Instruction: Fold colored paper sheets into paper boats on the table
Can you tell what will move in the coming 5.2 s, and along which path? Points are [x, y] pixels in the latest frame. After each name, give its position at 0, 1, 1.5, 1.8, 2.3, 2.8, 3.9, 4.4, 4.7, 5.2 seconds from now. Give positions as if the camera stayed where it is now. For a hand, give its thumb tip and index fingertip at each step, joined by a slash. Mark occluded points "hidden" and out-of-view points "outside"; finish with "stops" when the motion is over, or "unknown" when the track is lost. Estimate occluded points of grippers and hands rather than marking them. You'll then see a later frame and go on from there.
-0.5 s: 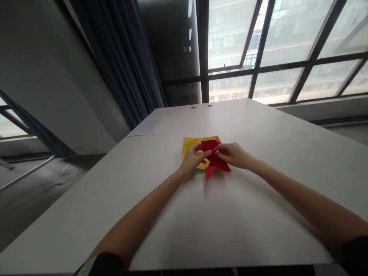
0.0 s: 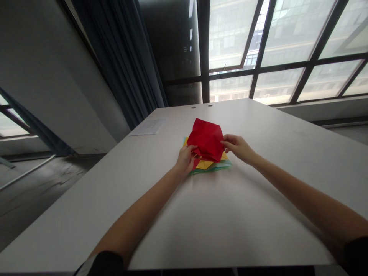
red paper sheet: [206, 140] [204, 141] [212, 153] [216, 150] [220, 141] [219, 141] [217, 145] [209, 141] [207, 143] [202, 153]
left hand: [199, 147]/[196, 145] [193, 144]/[190, 141] [202, 145]/[200, 140] [208, 151]/[204, 143] [206, 156]/[202, 145] [207, 155]/[207, 153] [199, 145]/[196, 146] [181, 135]/[178, 133] [189, 140]/[185, 132] [184, 150]/[188, 148]
right hand: [220, 144]/[220, 145] [225, 141]/[224, 143] [222, 151]/[217, 148] [225, 149]/[216, 140] [230, 141]/[224, 130] [227, 141]/[221, 130] [228, 143]/[222, 131] [228, 139]/[221, 129] [223, 143]/[218, 135] [220, 155]/[217, 150]

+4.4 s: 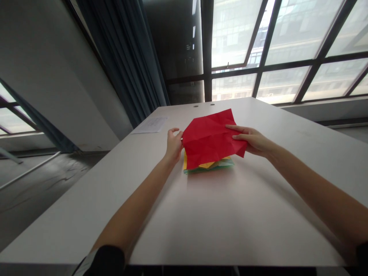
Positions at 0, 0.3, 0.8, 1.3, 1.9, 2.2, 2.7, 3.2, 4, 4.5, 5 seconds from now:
red paper sheet: [213, 139] [210, 140] [205, 151] [206, 150] [207, 150] [208, 150] [210, 154] [210, 154] [195, 149] hidden hidden
stack of colored paper sheets: [207, 164] [207, 164] [207, 164] [207, 164] [207, 164] [207, 164] [207, 164] [213, 156] [197, 150] hidden hidden
left hand: [184, 131]/[181, 130] [192, 137]/[189, 129] [187, 148]/[191, 146] [190, 152]/[191, 142] [195, 153]/[197, 153] [204, 148]/[200, 145] [211, 149]/[202, 141] [205, 150]/[197, 142] [204, 153]/[198, 146] unknown
right hand: [232, 137]/[225, 127] [227, 140]/[222, 133] [223, 153]/[220, 148] [218, 154]/[218, 146] [217, 152]/[218, 151] [211, 155]/[212, 150] [214, 160]/[215, 144] [220, 162]/[218, 146] [223, 162]/[219, 146] unknown

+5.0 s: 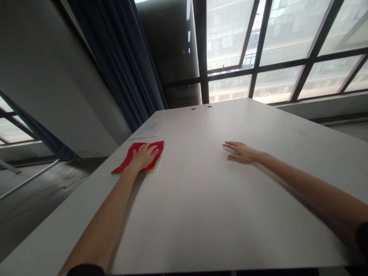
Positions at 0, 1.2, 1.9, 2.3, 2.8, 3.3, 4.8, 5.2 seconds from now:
right hand: [229, 158]/[223, 146] [238, 159]/[232, 146] [236, 158]/[231, 146] unknown

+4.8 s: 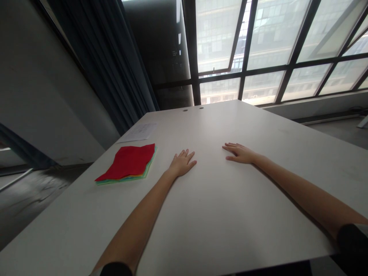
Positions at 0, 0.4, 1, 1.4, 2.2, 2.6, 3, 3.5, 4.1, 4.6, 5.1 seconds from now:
red paper sheet: [129, 162] [129, 162] [129, 162] [126, 162] [125, 164] [130, 160] [182, 151] [207, 156] [212, 157] stops

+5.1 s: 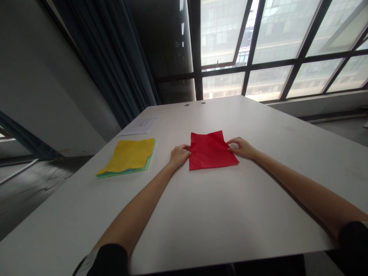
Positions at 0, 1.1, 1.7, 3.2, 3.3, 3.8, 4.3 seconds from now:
red paper sheet: [211, 151] [215, 161] [218, 161] [207, 159] stops
left hand: [190, 153]/[190, 148] [187, 151]/[191, 151] [201, 158]/[201, 160] unknown
right hand: [229, 149]/[226, 146] [232, 147]/[227, 148] [231, 147]/[226, 150] [216, 164]/[209, 150] [216, 164]/[210, 151] [217, 165]/[210, 150] [216, 170]/[209, 157]

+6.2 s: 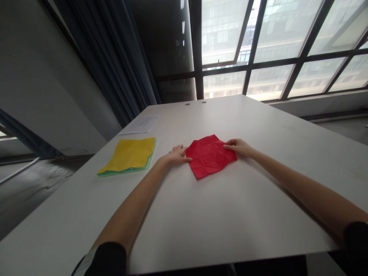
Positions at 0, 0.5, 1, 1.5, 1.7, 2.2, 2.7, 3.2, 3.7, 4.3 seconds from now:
red paper sheet: [210, 156] [210, 154] [210, 152] [211, 158] [210, 159] [211, 164] [209, 163] [209, 161] stops
left hand: [192, 160]/[189, 148] [190, 155]/[195, 141] [190, 152]/[190, 138] [187, 152]/[193, 152] [184, 152]/[192, 154] [199, 164]/[201, 161] [196, 166]/[200, 164] [202, 163]/[201, 163] [213, 163]/[208, 151] [206, 165]/[199, 150]
right hand: [224, 146]/[225, 148] [229, 152]/[224, 142] [227, 150]/[225, 146] [231, 149]/[226, 150] [232, 148]/[225, 150] [219, 157]/[214, 156] [215, 160]/[208, 155] [213, 165]/[208, 153] [215, 163]/[211, 151] [216, 170]/[210, 152]

